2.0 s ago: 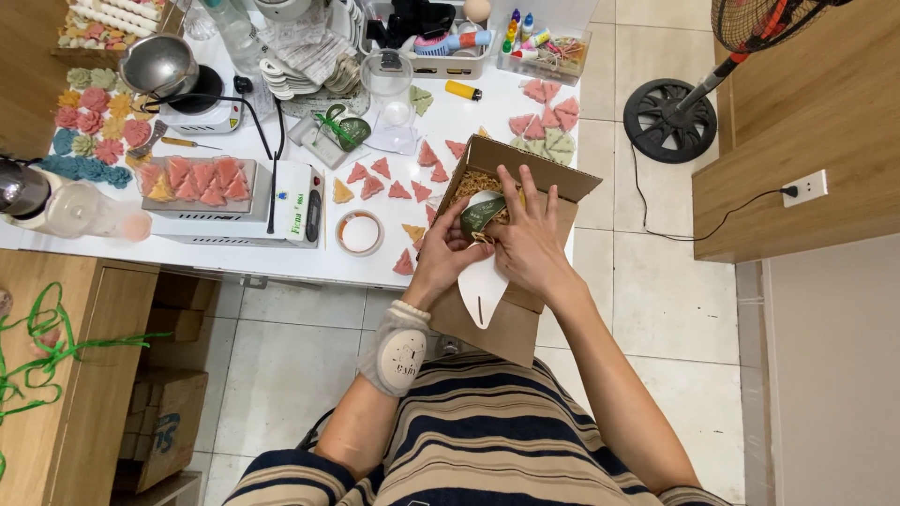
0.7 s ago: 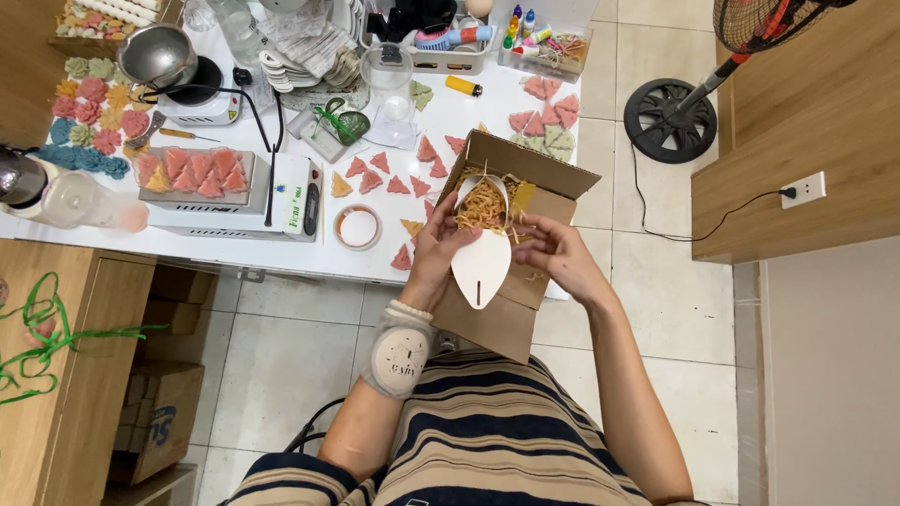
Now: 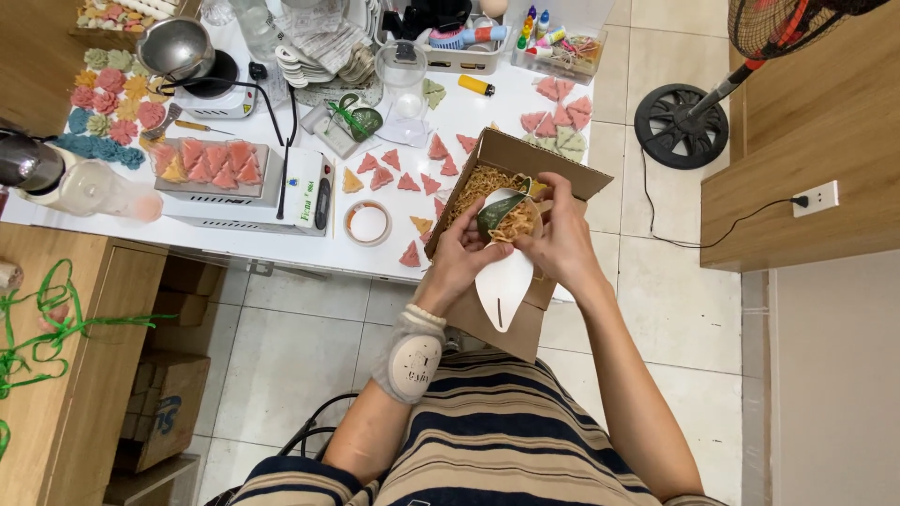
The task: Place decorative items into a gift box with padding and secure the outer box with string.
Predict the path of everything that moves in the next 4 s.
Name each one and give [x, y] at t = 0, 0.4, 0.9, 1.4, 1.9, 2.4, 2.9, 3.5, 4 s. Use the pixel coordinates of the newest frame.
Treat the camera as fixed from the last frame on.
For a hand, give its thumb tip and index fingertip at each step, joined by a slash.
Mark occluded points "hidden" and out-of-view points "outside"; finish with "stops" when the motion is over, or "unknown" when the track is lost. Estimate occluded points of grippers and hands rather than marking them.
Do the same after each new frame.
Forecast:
leaf-patterned paper gift box: [506, 236] [495, 234] [493, 230] [498, 228] [507, 233] [497, 222] [506, 217] [494, 230] [480, 231]
left hand: [509, 250]/[480, 198] [503, 248]/[473, 196] [501, 240]/[466, 190] [506, 244]/[470, 191] [515, 258]/[488, 191] [495, 229]/[462, 185] [475, 209]/[471, 195] [505, 245]/[497, 193] [495, 219]/[488, 208]
right hand: [520, 239]/[545, 173] [530, 258]/[512, 225] [544, 252]/[521, 213] [515, 227]/[533, 181] [502, 230]/[530, 181] [524, 264]/[531, 178] [510, 239]/[511, 210] [517, 224]/[528, 205] [505, 233]/[508, 225]

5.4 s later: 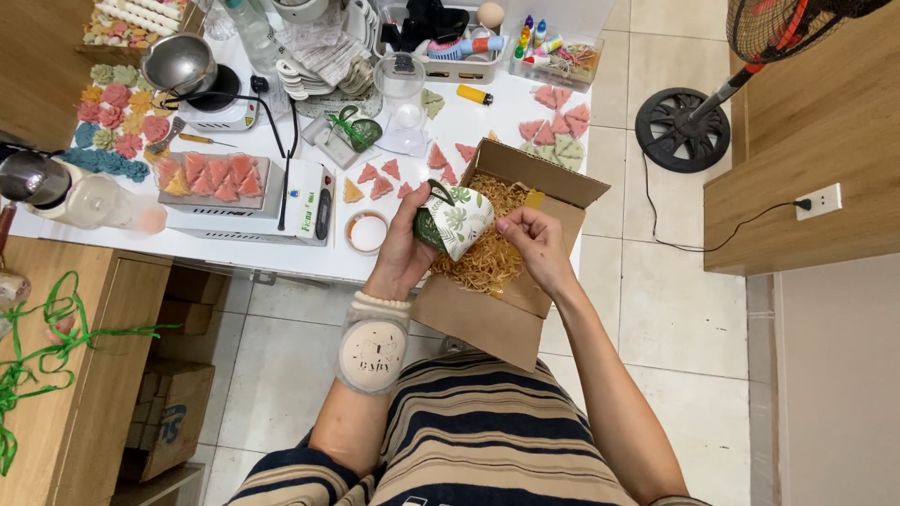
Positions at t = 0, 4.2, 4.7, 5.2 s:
leaf-patterned paper gift box: [454, 221] outside outside [178, 448]
left hand: [421, 187]/[444, 187] outside outside [124, 485]/[150, 438]

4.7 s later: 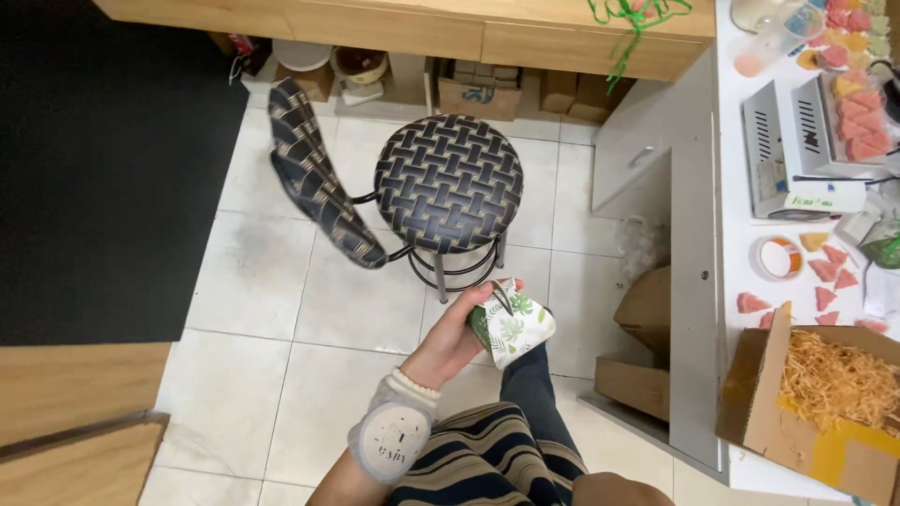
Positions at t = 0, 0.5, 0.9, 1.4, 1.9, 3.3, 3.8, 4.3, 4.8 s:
leaf-patterned paper gift box: [512, 323] [600, 175] [594, 64] outside outside [698, 129] [654, 158] [597, 179] [536, 233]
long green ribbon: hidden hidden hidden [622, 49] outside [733, 132] [674, 149] [610, 167] [544, 224]
black woven-pattern stool: [447, 186] [447, 186] [447, 186] hidden hidden [443, 170] [407, 175] [332, 219] [409, 205]
left hand: [482, 284]/[515, 285] [577, 139]/[603, 149] [576, 31]/[596, 42] outside outside [470, 219]/[450, 200] [436, 207]/[418, 191] [349, 214]/[322, 208] [491, 244]/[487, 239]

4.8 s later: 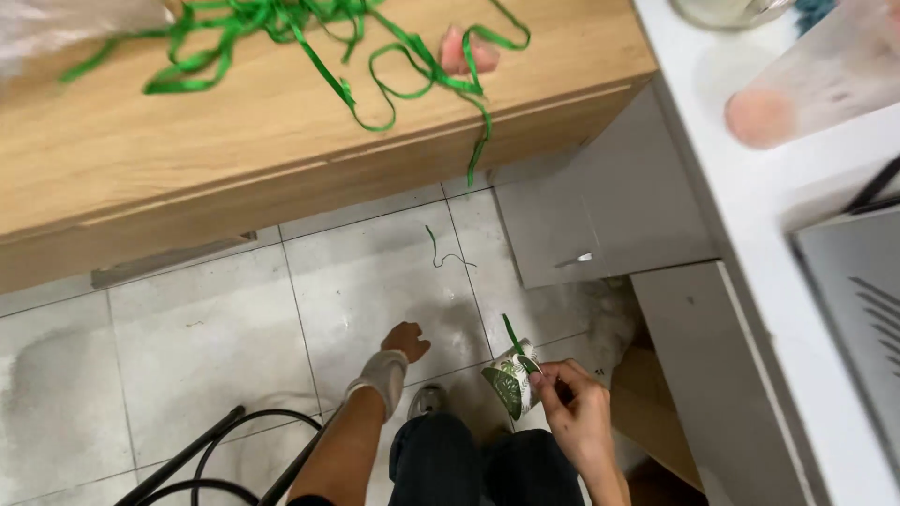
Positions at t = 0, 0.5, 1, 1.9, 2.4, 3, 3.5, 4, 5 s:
leaf-patterned paper gift box: [513, 379] [476, 350] [468, 335] hidden hidden hidden hidden hidden hidden
long green ribbon: [522, 354] [495, 335] [473, 335] hidden hidden hidden hidden hidden hidden
short green ribbon piece: [437, 259] [437, 259] [422, 296] hidden hidden hidden hidden hidden hidden
left hand: [427, 345]/[418, 335] [444, 328]/[438, 310] [431, 328]/[412, 318] outside unknown
right hand: [535, 377]/[537, 374] [500, 350]/[501, 347] [477, 345]/[477, 344] unknown

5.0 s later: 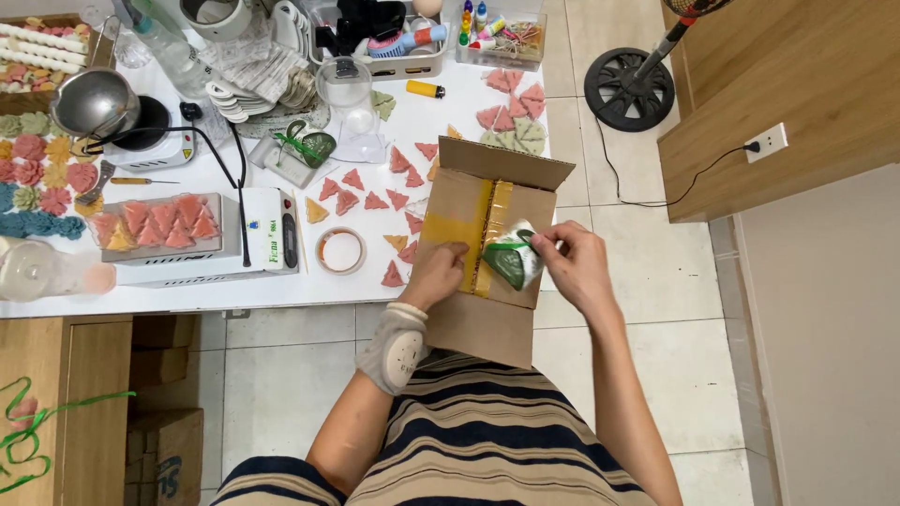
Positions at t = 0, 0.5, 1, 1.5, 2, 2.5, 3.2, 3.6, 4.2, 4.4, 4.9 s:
leaf-patterned paper gift box: [513, 256] [474, 251] [461, 235] [464, 236] [464, 236] [464, 236] [464, 236] [464, 236] [447, 242] [443, 242] [455, 245]
long green ribbon: [512, 246] [477, 244] [445, 247] [447, 253] [503, 244] [488, 260] [481, 254] [481, 249] [531, 240] [531, 241] [471, 247]
left hand: [459, 263]/[463, 251] [456, 247]/[460, 238] [417, 259]/[425, 247] [391, 280]/[394, 287] [489, 282]/[487, 280] [477, 258]/[482, 253] [455, 263]/[455, 235] [416, 256]/[418, 241] [453, 254]/[446, 251] [448, 258]/[442, 258] [467, 260]/[465, 264]
right hand: [538, 238]/[540, 240] [494, 239]/[499, 240] [475, 221]/[478, 230] [524, 249]/[526, 243] [515, 244]/[506, 249] [493, 266]/[489, 268] [504, 266]/[505, 258] [546, 250]/[545, 248] [461, 235]/[473, 230] [463, 235]/[475, 230] [472, 226]/[473, 225]

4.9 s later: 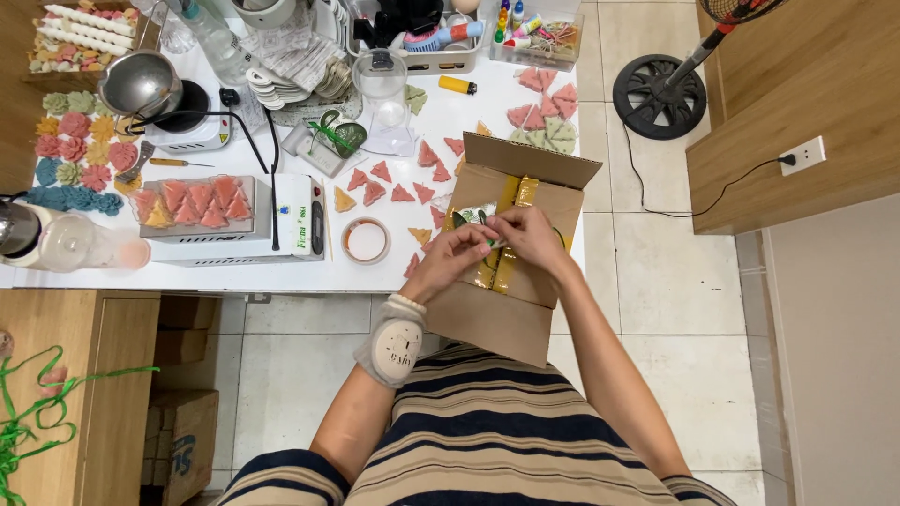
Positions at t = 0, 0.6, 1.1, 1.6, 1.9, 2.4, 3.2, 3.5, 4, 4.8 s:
long green ribbon: [492, 242] [492, 233] [486, 230] [493, 225] [491, 232] [493, 250] [505, 243] [508, 230] [505, 228] [505, 248]
left hand: [488, 254]/[486, 257] [474, 245]/[480, 247] [480, 234]/[476, 230] [488, 228]/[479, 227] [492, 228]/[486, 235] [497, 234]/[489, 233] [494, 226]/[491, 221] [489, 219]/[489, 216] [492, 216]/[493, 213] [473, 227]/[477, 230]
right hand: [494, 221]/[495, 221] [537, 234]/[531, 225] [491, 225]/[499, 224] [496, 222]/[501, 225] [505, 225]/[512, 228] [507, 226]/[512, 230] [513, 223]/[518, 228] [518, 218]/[525, 225] [520, 211]/[524, 218] [555, 217]/[551, 211]

